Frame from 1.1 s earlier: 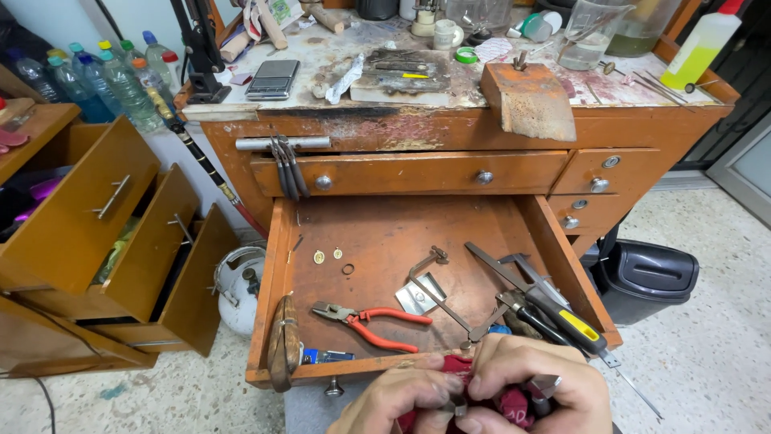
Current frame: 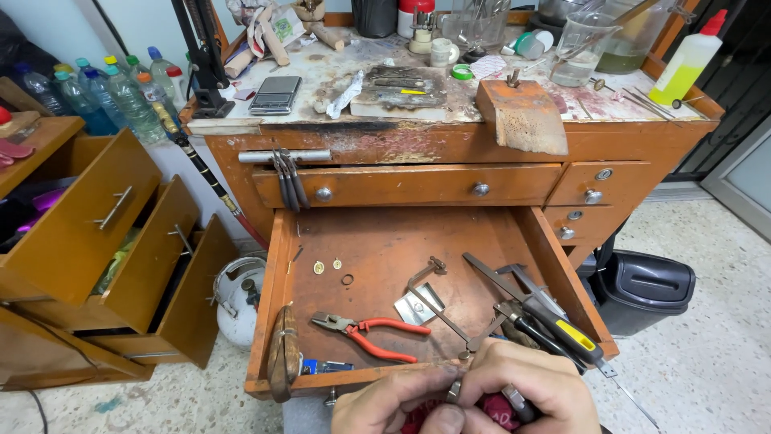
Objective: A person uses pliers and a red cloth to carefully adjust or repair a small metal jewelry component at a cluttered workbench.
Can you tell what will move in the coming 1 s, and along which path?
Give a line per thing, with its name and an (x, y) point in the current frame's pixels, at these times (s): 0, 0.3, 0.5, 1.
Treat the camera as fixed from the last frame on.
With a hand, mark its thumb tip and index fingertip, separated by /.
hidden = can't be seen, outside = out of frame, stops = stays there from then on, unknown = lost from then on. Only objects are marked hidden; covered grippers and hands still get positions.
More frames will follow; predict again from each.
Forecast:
small dark-handled pliers: (518, 403) (545, 372) (569, 388) (536, 390)
red patterned cloth: (472, 412) (487, 421) (490, 428) (472, 423)
small metal ring: (454, 391) (460, 402) (465, 414) hidden
left hand: (460, 407)/(458, 372) (460, 398)/(464, 380) (462, 409)/(469, 390) (457, 403)/(462, 396)
right hand: (437, 407)/(461, 411) (537, 423)/(503, 401) (519, 433)/(518, 404) (484, 416)/(484, 399)

